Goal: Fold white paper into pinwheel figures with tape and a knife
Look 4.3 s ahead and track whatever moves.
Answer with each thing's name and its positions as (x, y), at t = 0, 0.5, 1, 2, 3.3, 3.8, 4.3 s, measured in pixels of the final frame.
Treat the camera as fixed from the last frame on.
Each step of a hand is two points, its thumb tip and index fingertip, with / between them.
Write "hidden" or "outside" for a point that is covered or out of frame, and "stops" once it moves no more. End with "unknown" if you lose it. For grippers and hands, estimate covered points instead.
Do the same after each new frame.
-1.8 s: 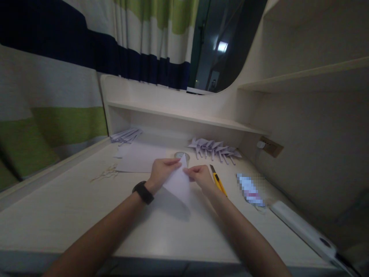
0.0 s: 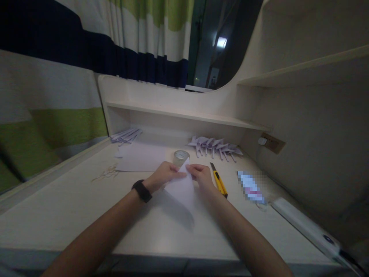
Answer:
white square paper sheet: (182, 189) (183, 196) (184, 190) (178, 188) (178, 175) (176, 174) (174, 171)
left hand: (188, 174)/(180, 179) (189, 180)/(182, 185) (189, 176)/(180, 181) (180, 162)/(173, 169) (182, 172)/(179, 171) (181, 173)/(178, 171) (178, 170)/(176, 168)
right hand: (186, 166)/(185, 169) (189, 169)/(190, 168) (191, 166)/(190, 166) (183, 176)/(182, 177) (183, 172)/(184, 176) (182, 174)/(185, 178) (180, 176)/(184, 181)

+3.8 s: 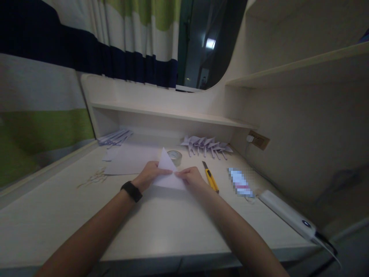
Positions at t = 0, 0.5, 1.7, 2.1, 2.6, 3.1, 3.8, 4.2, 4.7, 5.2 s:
white square paper sheet: (168, 174) (166, 171) (162, 169) (160, 167) (159, 166) (170, 171) (175, 198) (174, 207) (164, 204) (171, 204)
left hand: (173, 173)/(170, 171) (170, 170)/(168, 168) (166, 167)/(164, 164) (164, 166)/(163, 164) (163, 164)/(162, 162) (174, 169)/(171, 168) (174, 184)/(176, 184) (174, 193)/(173, 197) (166, 189)/(166, 192) (170, 189)/(170, 193)
right hand: (175, 173)/(177, 177) (173, 175)/(176, 180) (170, 182)/(173, 187) (170, 184)/(174, 187) (171, 184)/(176, 188) (180, 171)/(179, 172) (181, 186)/(180, 187) (180, 193)/(178, 195) (190, 192)/(187, 194) (180, 190)/(179, 191)

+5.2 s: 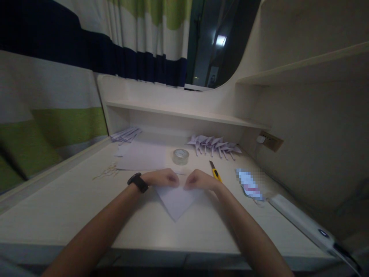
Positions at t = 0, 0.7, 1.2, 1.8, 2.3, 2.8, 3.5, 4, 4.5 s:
white square paper sheet: (178, 201) (196, 194) (182, 170) (175, 167) (178, 162) (180, 163) (182, 166) (184, 168) (184, 175)
left hand: (177, 186)/(176, 190) (168, 180)/(167, 183) (176, 161)/(179, 165) (175, 158)/(174, 163) (176, 160)/(182, 161) (173, 171)/(182, 159) (176, 170)/(181, 165) (176, 172)/(182, 163) (180, 165)/(184, 166)
right hand: (186, 188)/(186, 189) (205, 183)/(204, 183) (192, 169)/(192, 170) (181, 179)/(181, 160) (179, 174)/(183, 159) unknown

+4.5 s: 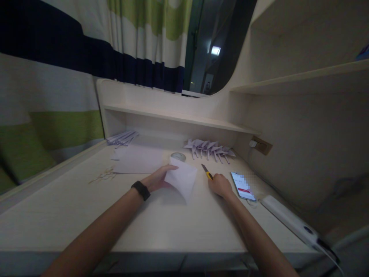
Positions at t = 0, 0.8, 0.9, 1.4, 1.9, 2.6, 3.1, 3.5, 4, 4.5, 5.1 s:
white square paper sheet: (182, 178) (189, 183) (190, 181) (191, 201) (197, 201) (193, 207) stops
yellow utility knife: (210, 177) (211, 200) (217, 202) (230, 210) (230, 208) (225, 210) (224, 211) (223, 210) (220, 210) (219, 213) (217, 214)
left hand: (178, 168)/(182, 169) (187, 180)/(186, 174) (189, 180)/(187, 176) (187, 205)/(186, 221) (194, 207)/(199, 195) (191, 203)/(194, 192) (191, 203)/(191, 191) (191, 204)/(190, 190) (191, 203)/(190, 190) (191, 204)/(187, 189) unknown
right hand: (210, 179)/(214, 180) (210, 204)/(207, 195) (213, 205)/(209, 195) (215, 208)/(209, 201) (215, 207)/(210, 202) (222, 212)/(215, 204) (220, 213)/(214, 207) (216, 215)/(211, 207) (211, 210)/(207, 207) (208, 213)/(205, 211) (207, 213)/(204, 213)

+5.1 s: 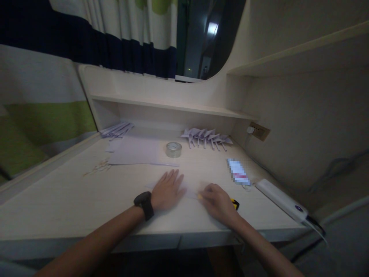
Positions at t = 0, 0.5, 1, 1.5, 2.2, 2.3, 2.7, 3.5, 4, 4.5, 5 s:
white square paper sheet: (188, 195) (188, 196) (187, 196) (186, 195) (180, 185) (180, 183) (170, 167) (189, 200) (185, 199) stops
yellow utility knife: (206, 198) (206, 198) (205, 199) (206, 204) (213, 190) (214, 189) (213, 189) (202, 190) (204, 194) (204, 195) (205, 200)
right hand: (202, 198)/(199, 198) (201, 198)/(200, 202) (201, 198)/(198, 200) (201, 207)/(198, 206) (214, 192)/(209, 185) (215, 190)/(211, 183) (211, 188)/(209, 182) (196, 189)/(195, 191) (199, 194)/(196, 195) (201, 196)/(198, 198) (203, 201)/(200, 204)

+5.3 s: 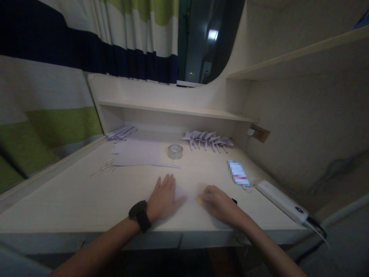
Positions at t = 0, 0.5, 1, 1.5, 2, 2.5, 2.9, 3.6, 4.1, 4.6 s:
white square paper sheet: (187, 199) (186, 198) (186, 199) (186, 199) (185, 199) (182, 197) (179, 195) (178, 197) (177, 191) (182, 188)
yellow utility knife: (205, 201) (207, 201) (208, 203) (204, 203) (200, 204) (207, 198) (205, 183) (227, 195) stops
left hand: (185, 198)/(176, 179) (184, 198)/(178, 181) (179, 197)/(180, 183) (179, 197)/(180, 183) (179, 198)/(181, 184) (175, 195)/(172, 176) (169, 192)/(172, 174) (179, 172)/(179, 163) (167, 176)/(167, 177) (165, 179)/(168, 176)
right hand: (204, 202)/(201, 204) (203, 204)/(194, 198) (200, 207)/(193, 204) (201, 204)/(197, 203) (202, 204)/(196, 205) (207, 202)/(204, 199) (207, 187)/(207, 188) (184, 180)/(178, 171) (200, 193)/(194, 195) (205, 188)/(203, 185)

